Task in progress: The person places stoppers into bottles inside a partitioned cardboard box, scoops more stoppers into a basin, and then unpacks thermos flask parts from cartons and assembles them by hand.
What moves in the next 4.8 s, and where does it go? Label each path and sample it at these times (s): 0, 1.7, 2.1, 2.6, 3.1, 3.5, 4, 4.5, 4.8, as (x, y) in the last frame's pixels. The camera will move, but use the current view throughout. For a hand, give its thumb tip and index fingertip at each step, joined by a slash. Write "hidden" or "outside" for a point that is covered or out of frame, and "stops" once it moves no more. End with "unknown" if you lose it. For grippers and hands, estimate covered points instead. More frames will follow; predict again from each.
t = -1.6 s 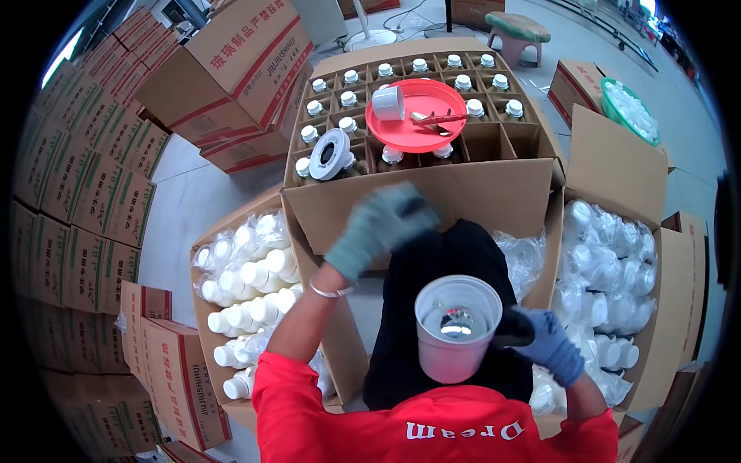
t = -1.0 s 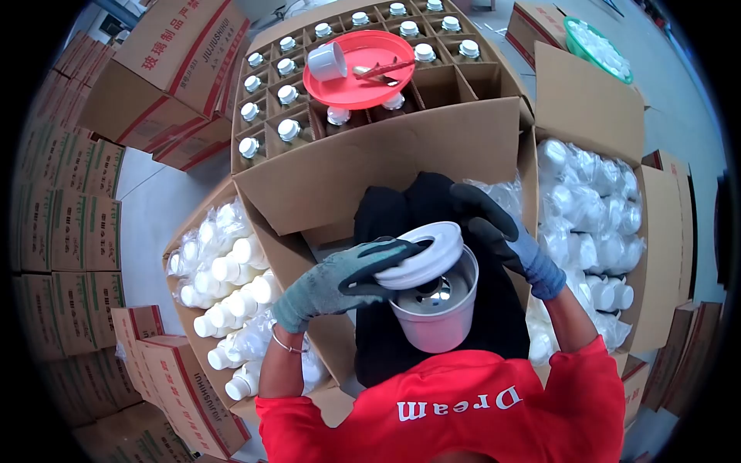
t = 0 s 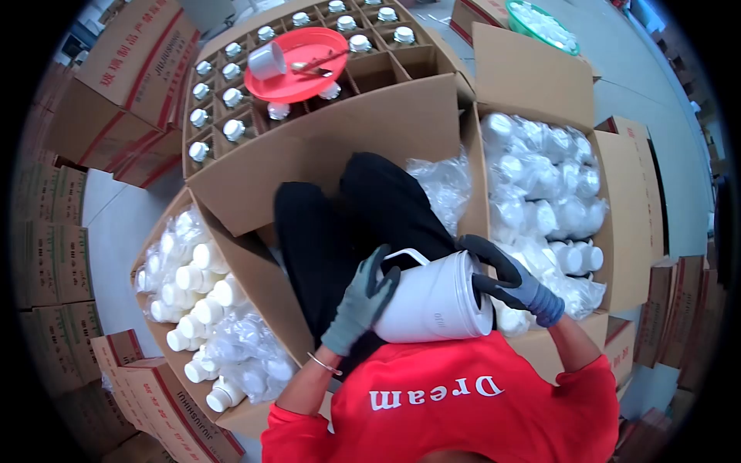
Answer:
pale lavender thermos flask: (426, 301) (425, 257) (413, 239) (236, 189) (215, 145) (230, 134) (228, 202) (298, 227) (302, 239)
pale lavender thermos base ring: (475, 294) (503, 244) (488, 215) (176, 140) (148, 136) (141, 125) (139, 189) (285, 173) (294, 196)
pale lavender thermos cup lid: (266, 60) (266, 60) (266, 60) (263, 60) (283, 92) (321, 139) (306, 204) hidden hidden
red pronged wrench: (321, 61) (321, 61) (321, 61) (321, 61) (321, 61) (321, 61) (321, 61) (318, 66) (305, 129)
left hand: (394, 279)/(381, 248) (384, 255)/(395, 232) (346, 226)/(359, 205) (213, 227)/(224, 203) (206, 168)/(214, 150) (288, 171)/(242, 158) (261, 211)/(242, 199) (248, 220)/(247, 213) (256, 221)/(264, 214)
right hand: (476, 284)/(464, 243) (492, 214)/(476, 183) (473, 213)/(452, 154) (276, 73)/(267, 37) (267, 109)/(276, 62) (323, 117)/(305, 119) (283, 165)/(263, 169) (306, 70)/(312, 55) (306, 142)/(266, 127)

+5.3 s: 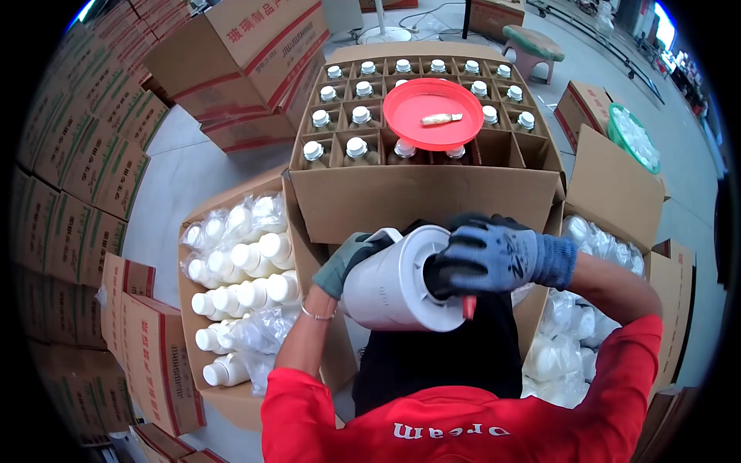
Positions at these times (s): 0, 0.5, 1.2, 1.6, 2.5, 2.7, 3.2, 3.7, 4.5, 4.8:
pale lavender thermos flask: (388, 287) (377, 288) (449, 357) (448, 353) (448, 353) (448, 353) (448, 353) (448, 353) (225, 370) (222, 366)
pale lavender thermos base ring: (433, 278) (432, 305) hidden hidden hidden hidden hidden hidden hidden hidden
pale lavender thermos cup lid: hidden hidden (462, 289) (458, 292) (458, 292) (458, 292) (458, 292) (458, 292) (182, 387) (205, 357)
red pronged wrench: (469, 295) (470, 112) (465, 126) stops
clear plastic bag: hidden hidden (560, 315) (575, 262) (453, 214) (452, 234) (449, 239) (442, 332) (215, 376) (215, 366)
left hand: (387, 249)/(399, 247) (349, 239)/(358, 232) (479, 349)/(474, 313) (455, 267)/(459, 242) (420, 209)/(422, 218) (404, 255)/(418, 262) (424, 311)/(425, 304) (394, 414)/(409, 402) (220, 398)/(220, 395) (219, 385)/(216, 386)
right hand: (470, 289)/(452, 278) (469, 120)/(475, 106) (569, 324)/(578, 321) (597, 258)/(592, 261) (485, 231)/(487, 196) (494, 252)/(478, 225) (506, 258)/(513, 226) (485, 401)/(485, 389) (384, 394)/(355, 388) (388, 339)/(362, 327)

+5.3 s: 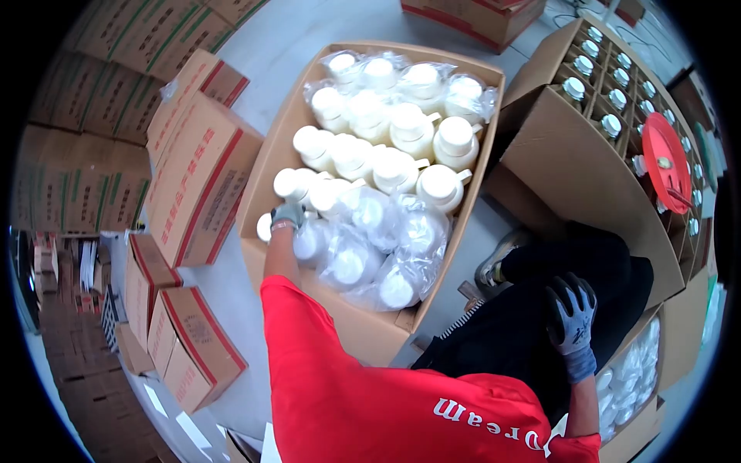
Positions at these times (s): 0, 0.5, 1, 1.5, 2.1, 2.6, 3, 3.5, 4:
cream white thermos shell: (276, 226) (270, 207) (656, 343) (630, 362) (651, 361) (654, 347) (656, 346) (688, 237) (671, 292)
cream white thermos base ring: hidden hidden (683, 321) (655, 333) (678, 312) (694, 279) (690, 257) (699, 258) (699, 258)
cream white thermos cup lid: (266, 227) (216, 211) (630, 384) (607, 395) (634, 396) (636, 389) (633, 386) (696, 285) (684, 178)
left hand: (302, 205)/(296, 203) (283, 175)/(288, 167) (643, 273)/(646, 254) (636, 311)/(641, 301) (651, 351)/(673, 300) (675, 305)/(685, 283) (640, 361)/(663, 333) (665, 193)/(650, 173) (656, 342)/(661, 320)
right hand: (554, 312)/(552, 288) (552, 313)/(550, 289) (661, 351)/(678, 331) (646, 359)/(653, 340) (660, 346)/(684, 312) (676, 303)/(693, 275) (691, 262)/(698, 262) (690, 309)/(706, 264) (698, 189)/(703, 175)

